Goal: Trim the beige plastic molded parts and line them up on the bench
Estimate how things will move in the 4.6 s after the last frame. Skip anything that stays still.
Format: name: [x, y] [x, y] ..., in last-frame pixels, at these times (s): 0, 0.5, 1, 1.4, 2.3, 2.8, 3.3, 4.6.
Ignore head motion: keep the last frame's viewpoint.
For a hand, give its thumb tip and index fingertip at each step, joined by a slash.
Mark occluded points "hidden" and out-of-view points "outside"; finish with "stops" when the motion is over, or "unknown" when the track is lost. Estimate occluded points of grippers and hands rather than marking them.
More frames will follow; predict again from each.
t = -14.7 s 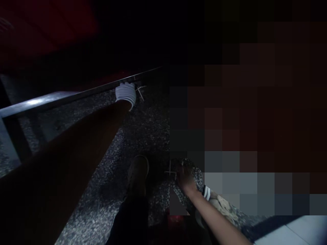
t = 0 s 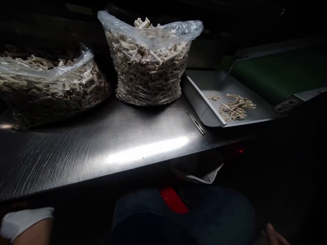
metal tweezers: [196, 123] [196, 123] [192, 121] [188, 123] [223, 116] [213, 130] [184, 150] [217, 114]
beige molded part with sprue: hidden hidden hidden hidden [214, 115] [190, 110] [160, 136] [170, 126]

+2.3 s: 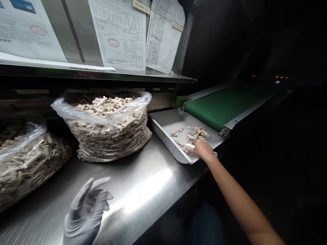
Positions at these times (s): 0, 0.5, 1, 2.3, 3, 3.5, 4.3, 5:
metal tweezers: [191, 146] [185, 168] [165, 203] [187, 144] [196, 149] [159, 189] [188, 143] [156, 188]
beige molded part with sprue: [184, 147] [161, 153] [136, 193] [146, 173] [144, 171] [142, 176] stops
beige molded part with sprue: hidden hidden hidden [184, 147] [185, 146] [143, 190] [113, 193] [118, 193]
beige molded part with sprue: hidden hidden hidden hidden hidden hidden [182, 143] [136, 179]
left hand: [108, 193]/[91, 175] [127, 191]/[126, 176] [135, 199]/[141, 198] unknown
right hand: [189, 142]/[192, 141] [174, 164]/[175, 162] [151, 196]/[151, 192] [186, 144]/[188, 141] [188, 144]/[188, 146] [148, 189]/[148, 197] [184, 145]/[186, 144] [141, 190]/[144, 192]

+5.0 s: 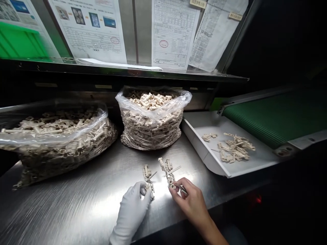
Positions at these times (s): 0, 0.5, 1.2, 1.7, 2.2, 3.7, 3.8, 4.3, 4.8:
metal tweezers: [181, 189] [174, 192] [189, 197] [170, 196] [161, 198] [242, 151] [232, 145] [244, 142] [167, 186]
beige molded part with sprue: [149, 181] [148, 188] [138, 182] [138, 182] [144, 177] hidden [148, 179] [148, 179] [148, 182]
beige molded part with sprue: [167, 174] [154, 185] [145, 182] [147, 178] [151, 174] hidden [152, 179] stops
beige molded part with sprue: hidden hidden hidden hidden hidden [230, 153] [228, 152] [227, 144] [158, 182]
left hand: [148, 188]/[147, 190] [139, 187]/[141, 188] [146, 195]/[141, 186] [143, 191]/[135, 180] [145, 181]/[143, 177] unknown
right hand: [172, 187]/[173, 189] [167, 189]/[164, 189] [181, 192]/[178, 196] [164, 196]/[154, 183] [159, 197]/[152, 186] [232, 150]/[230, 150] [227, 144]/[229, 144] [229, 146]/[228, 144] [159, 182]/[159, 179]

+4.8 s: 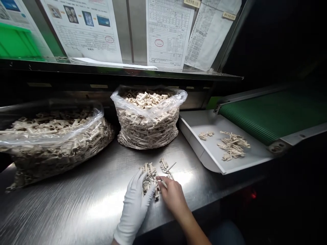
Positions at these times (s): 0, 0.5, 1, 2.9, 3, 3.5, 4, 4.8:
metal tweezers: [164, 184] [180, 162] [196, 169] [187, 177] [178, 181] [213, 147] [218, 126] [188, 180]
beige molded part with sprue: [167, 169] [168, 173] [178, 178] [156, 186] [156, 186] [159, 186] stops
beige molded part with sprue: [154, 180] [154, 181] [153, 183] [151, 186] [151, 186] [154, 186] stops
beige molded part with sprue: hidden hidden hidden [174, 180] [168, 185] [164, 186] stops
beige molded part with sprue: [206, 135] [206, 135] [206, 135] [206, 135] [206, 135] [206, 135] [207, 134] [168, 186]
right hand: [156, 180]/[156, 178] [174, 159]/[177, 163] [184, 166]/[186, 174] [175, 174]/[176, 178] [169, 179]/[171, 182] [200, 144]/[201, 144] [212, 124]/[214, 123] [178, 177]/[175, 178]

